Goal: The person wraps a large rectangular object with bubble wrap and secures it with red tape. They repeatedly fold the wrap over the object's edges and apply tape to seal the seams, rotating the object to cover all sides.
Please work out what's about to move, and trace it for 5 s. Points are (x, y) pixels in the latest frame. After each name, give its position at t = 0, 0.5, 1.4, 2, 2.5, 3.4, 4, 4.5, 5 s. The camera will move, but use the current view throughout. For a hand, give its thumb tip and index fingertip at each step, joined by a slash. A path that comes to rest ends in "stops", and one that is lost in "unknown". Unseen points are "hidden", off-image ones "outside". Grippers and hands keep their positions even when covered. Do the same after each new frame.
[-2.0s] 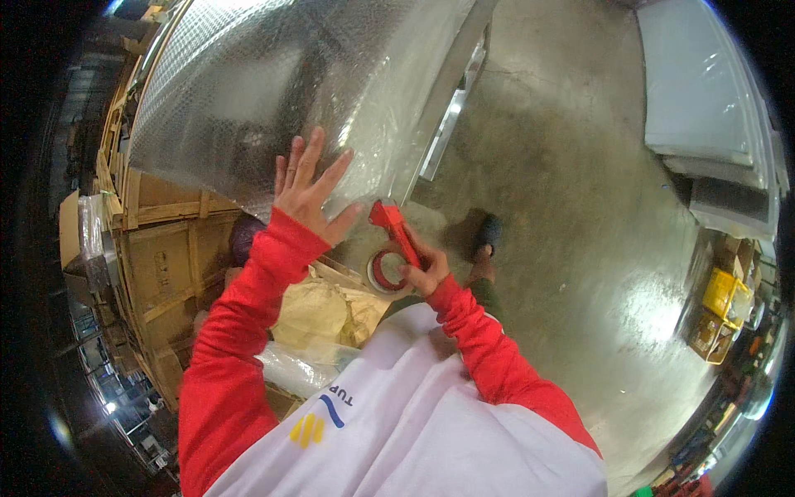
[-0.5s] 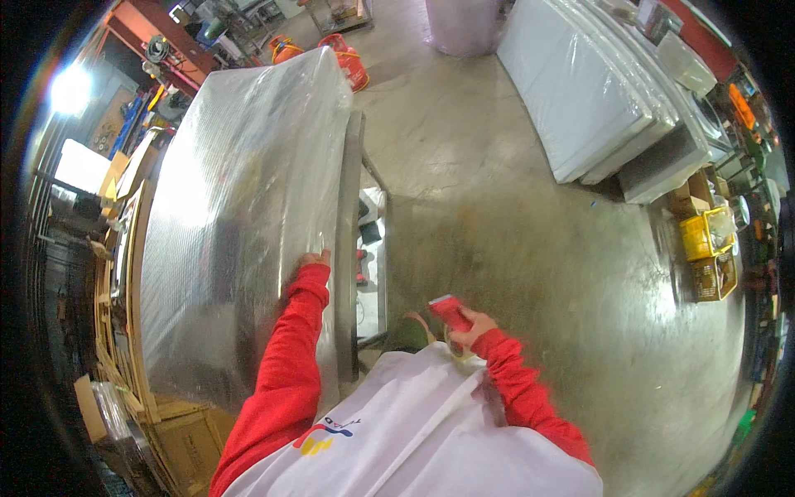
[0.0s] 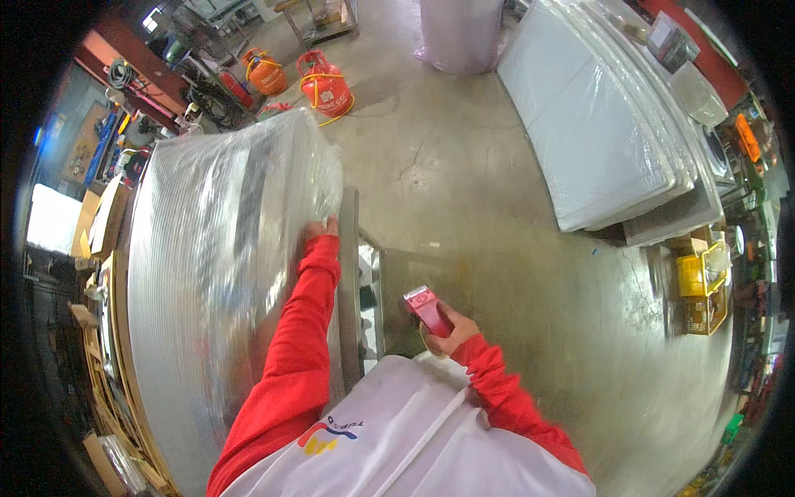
red tape dispenser with tape roll: (430, 317) (385, 204) (343, 194) (346, 317) (355, 429) outside (438, 472) (529, 378) (489, 240)
left hand: (333, 219)/(323, 233) (357, 186)/(356, 204) (304, 161)/(295, 162) (331, 271)/(321, 264) (328, 385)/(321, 370) outside (372, 485)/(359, 479) (347, 382)/(330, 389) (336, 251)/(324, 271)
right hand: (431, 335)/(440, 300) (394, 233)/(400, 187) (347, 193)/(343, 186) (352, 322)/(349, 295) (367, 441)/(356, 411) outside (438, 485)/(440, 463) (526, 392)/(540, 361) (491, 252)/(496, 223)

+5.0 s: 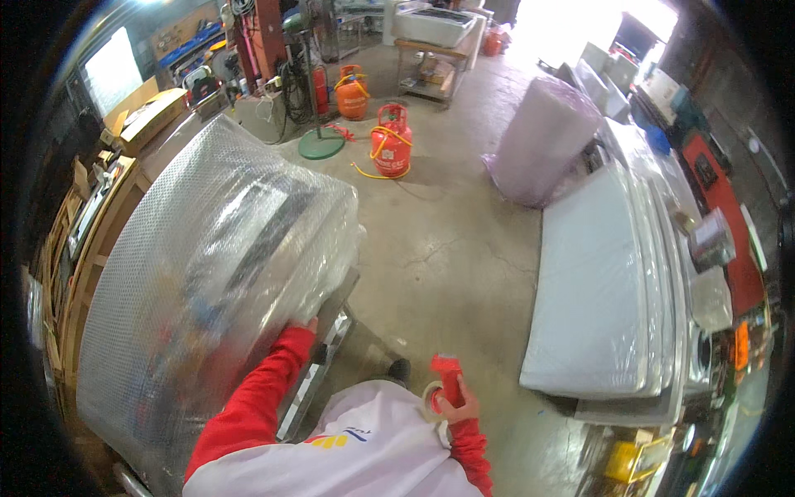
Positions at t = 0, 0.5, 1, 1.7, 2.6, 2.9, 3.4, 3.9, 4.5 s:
red tape dispenser with tape roll: (446, 388) (437, 233) (383, 177) (358, 232) (379, 212) (349, 177) (329, 163) (327, 145) (238, 144)
left hand: (315, 319)/(297, 326) (377, 240)/(369, 248) (360, 189)/(367, 193) (341, 201)/(322, 201) (343, 257)/(348, 272) (327, 220)/(335, 234) (309, 198)/(314, 201) (308, 162)/(314, 169) (234, 167)/(232, 168)
right hand: (441, 398)/(459, 376) (442, 250)/(444, 220) (409, 177)/(379, 163) (378, 225)/(355, 228) (386, 208)/(377, 212) (365, 173)/(343, 173) (346, 159)/(324, 154) (342, 145)/(317, 139) (249, 139)/(233, 140)

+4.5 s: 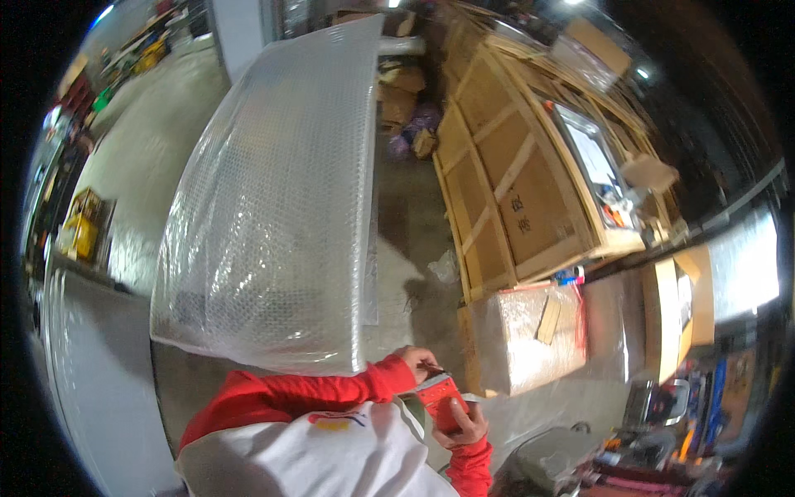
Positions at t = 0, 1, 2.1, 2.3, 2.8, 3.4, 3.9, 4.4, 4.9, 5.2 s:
red tape dispenser with tape roll: (442, 404) (395, 230) (373, 258) (376, 267) (366, 276) (413, 244) (423, 173) (412, 153) (361, 147) (367, 171)
left hand: (428, 372)/(433, 369) (364, 146)/(350, 151) (350, 217)/(342, 179) (348, 251)/(340, 230) (353, 254)/(347, 245) (385, 245)/(379, 237) (405, 179)/(394, 177) (378, 127)/(372, 130) (338, 97)/(327, 82) (365, 144)/(357, 135)
right hand: (436, 423)/(451, 401) (405, 255)/(402, 221) (390, 273)/(370, 246) (391, 284)/(370, 258) (380, 291)/(366, 270) (425, 258)/(412, 234) (437, 190)/(425, 163) (421, 168)/(406, 147) (376, 167)/(367, 142) (378, 190)/(365, 164)

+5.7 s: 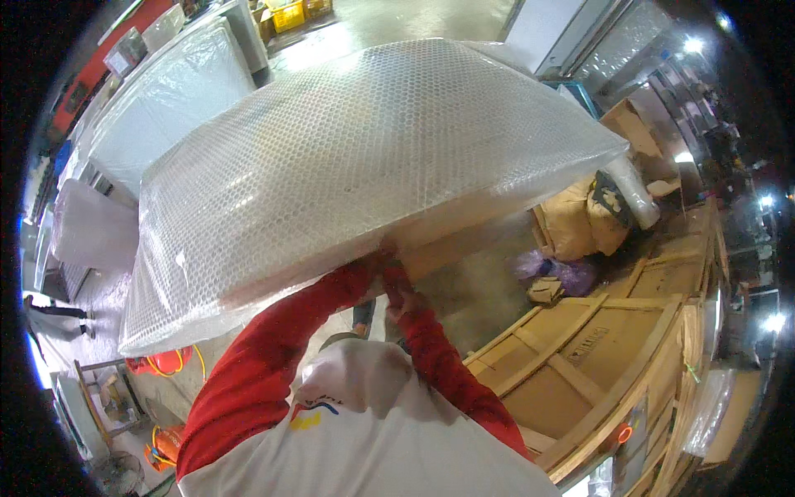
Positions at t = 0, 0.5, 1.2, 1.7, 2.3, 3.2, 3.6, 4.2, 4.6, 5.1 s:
red tape dispenser with tape roll: (395, 286) (439, 282) (516, 275) (545, 196) (501, 242) (547, 256) (547, 267) (533, 221) (477, 226) (341, 274)
left hand: (394, 250)/(399, 242) (399, 231)/(402, 227) (509, 240)/(508, 243) (587, 143)/(599, 129) (521, 208)/(522, 202) (528, 230)/(529, 226) (543, 239)/(543, 235) (547, 170)/(545, 160) (515, 230)/(518, 221) (290, 262)/(293, 246)
right hand: (391, 309)/(397, 285) (409, 280)/(408, 261) (510, 292)/(518, 269) (532, 219)/(556, 192) (496, 263)/(503, 235) (541, 267)/(550, 248) (537, 283)/(557, 263) (549, 231)/(536, 207) (481, 231)/(484, 218) (340, 290)/(346, 276)

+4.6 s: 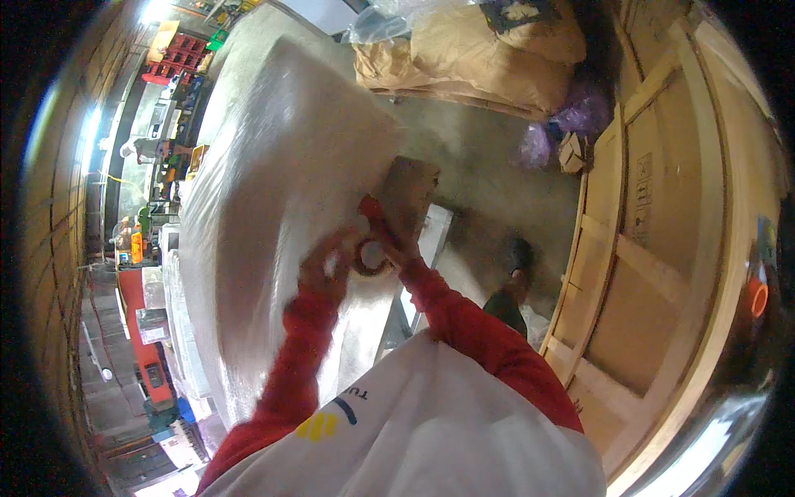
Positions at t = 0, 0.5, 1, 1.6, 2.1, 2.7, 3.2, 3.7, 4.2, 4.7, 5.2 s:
red tape dispenser with tape roll: (374, 236) (341, 359) (337, 414) (337, 455) (338, 439) (424, 419) (442, 309) (450, 222) (461, 199) (521, 289) (542, 333)
left hand: (344, 250)/(346, 231) (303, 382)/(301, 369) (291, 428)/(298, 400) (339, 456)/(341, 442) (332, 451)/(329, 434) (344, 302)/(333, 298) (429, 240)/(435, 250) (450, 187)/(446, 196) (449, 190)/(459, 183) (526, 212)/(527, 221) (522, 279)/(537, 275)
right hand: (377, 239)/(377, 217) (348, 371)/(349, 354) (341, 423)/(343, 406) (334, 455)/(332, 444) (332, 449)/(329, 437) (416, 436)/(426, 422) (428, 340)/(457, 309) (448, 257)/(468, 220) (455, 229)/(482, 195) (485, 315)/(545, 296) (487, 346)/(561, 333)

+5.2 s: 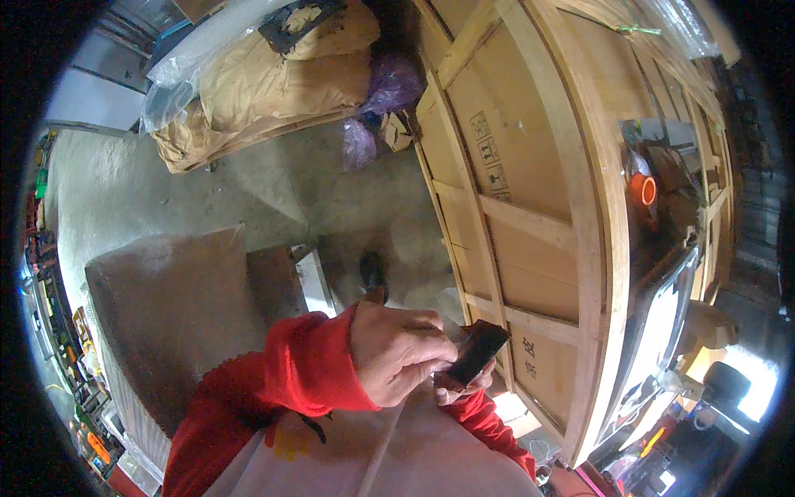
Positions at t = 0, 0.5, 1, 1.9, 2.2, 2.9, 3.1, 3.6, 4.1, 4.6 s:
red tape dispenser with tape roll: (468, 355) (369, 292) (265, 306) (324, 430) (346, 456) (369, 486) (368, 485) outside (372, 475) (450, 424)
left hand: (436, 366)/(447, 358) (354, 234)/(352, 232) (219, 195)/(209, 185) (281, 405)/(273, 388) (300, 436)/(292, 418) (345, 470)/(333, 459) (345, 479)/(334, 467) outside/(354, 486) (357, 488)/(349, 473) (302, 427)/(292, 411)
right hand: (433, 388)/(484, 349) (376, 323)/(385, 277) (264, 310)/(259, 286) (330, 434)/(316, 423) (353, 463)/(336, 450) (376, 489)/(363, 475) (376, 487)/(365, 474) outside/(369, 496) (374, 482)/(362, 477) (454, 432)/(457, 416)

